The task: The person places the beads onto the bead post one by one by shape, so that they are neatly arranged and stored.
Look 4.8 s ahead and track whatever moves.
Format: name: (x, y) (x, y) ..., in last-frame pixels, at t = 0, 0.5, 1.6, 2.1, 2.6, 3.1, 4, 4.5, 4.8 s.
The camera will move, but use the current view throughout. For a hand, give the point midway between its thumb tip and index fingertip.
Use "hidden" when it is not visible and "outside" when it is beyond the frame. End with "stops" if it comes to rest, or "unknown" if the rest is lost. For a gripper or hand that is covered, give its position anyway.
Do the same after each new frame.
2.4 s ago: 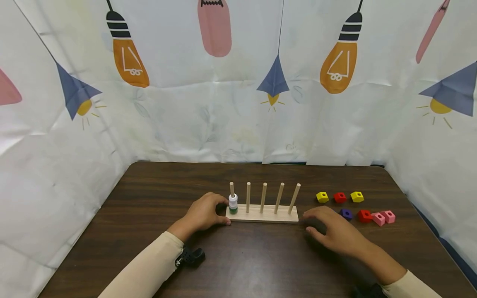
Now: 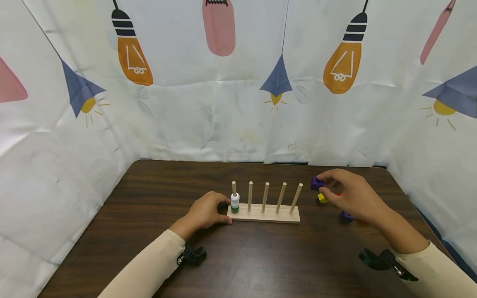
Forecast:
purple square bead: (317, 183) (311, 178) (288, 180) (280, 180) (273, 180) (265, 180) (253, 180) stops
right hand: (314, 188) (308, 182) (284, 184) (276, 184) (268, 184) (259, 184) (247, 183) (244, 184) (243, 184)

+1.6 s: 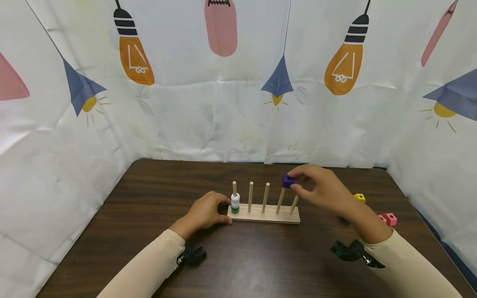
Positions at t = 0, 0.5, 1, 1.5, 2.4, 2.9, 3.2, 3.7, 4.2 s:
purple square bead: (288, 180) (281, 180) (273, 180) (265, 181) (253, 180) (250, 181) (251, 182) (251, 184) (250, 194)
right hand: (285, 185) (277, 185) (268, 184) (259, 184) (247, 183) (245, 184) (244, 185) (244, 183) (250, 184)

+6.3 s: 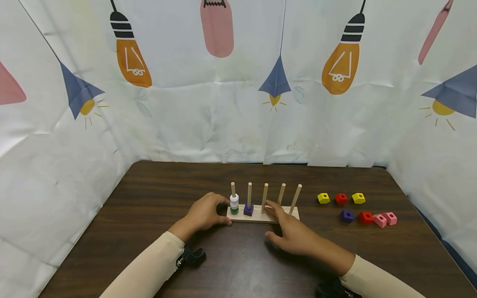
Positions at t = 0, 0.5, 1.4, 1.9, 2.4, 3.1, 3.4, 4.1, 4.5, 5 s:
purple square bead: (347, 216) (347, 216) (347, 216) (346, 216) (346, 215) (336, 213) (331, 209) (323, 197) (320, 191) (315, 183)
right hand: (259, 218) (282, 225) (330, 216) (339, 216) (339, 219) (329, 217) (324, 212) (317, 199) (315, 195) (310, 187)

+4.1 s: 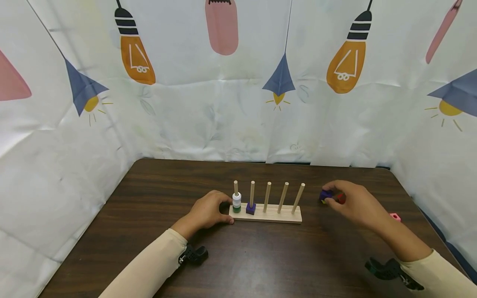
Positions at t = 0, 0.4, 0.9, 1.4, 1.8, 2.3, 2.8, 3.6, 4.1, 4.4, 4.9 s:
purple square bead: (326, 196) (324, 190) (319, 183) (311, 180) (304, 181) (296, 181) (287, 181) (275, 181) (266, 182) (259, 180) (253, 180)
right hand: (321, 199) (318, 194) (313, 186) (305, 183) (297, 185) (288, 184) (279, 185) (266, 185) (257, 185) (250, 183) (243, 183)

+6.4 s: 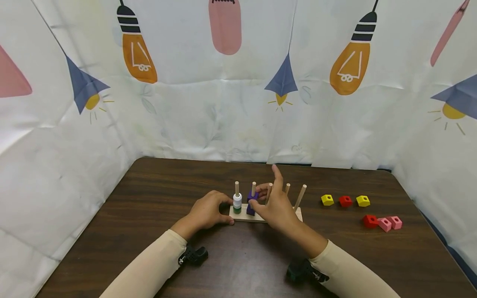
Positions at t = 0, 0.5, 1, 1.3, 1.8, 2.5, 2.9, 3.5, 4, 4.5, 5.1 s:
red bead: (370, 221) (370, 221) (370, 221) (370, 221) (370, 221) (370, 221) (370, 221) (367, 220) (355, 218) (350, 217) (330, 215)
right hand: (254, 186) (252, 194) (253, 204) (260, 216) (282, 231) (338, 221) (358, 221) (359, 222) (351, 219) (344, 221) (324, 216)

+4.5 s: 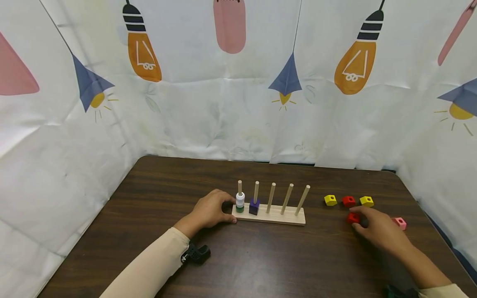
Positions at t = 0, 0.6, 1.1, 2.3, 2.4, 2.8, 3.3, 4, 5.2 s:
red bead: (354, 218) (333, 215) (329, 203) (324, 186) (322, 185) (314, 184) (306, 184) (291, 183) (268, 180)
right hand: (347, 221) (327, 217) (324, 207) (318, 190) (316, 189) (309, 189) (299, 187) (283, 186) (260, 183)

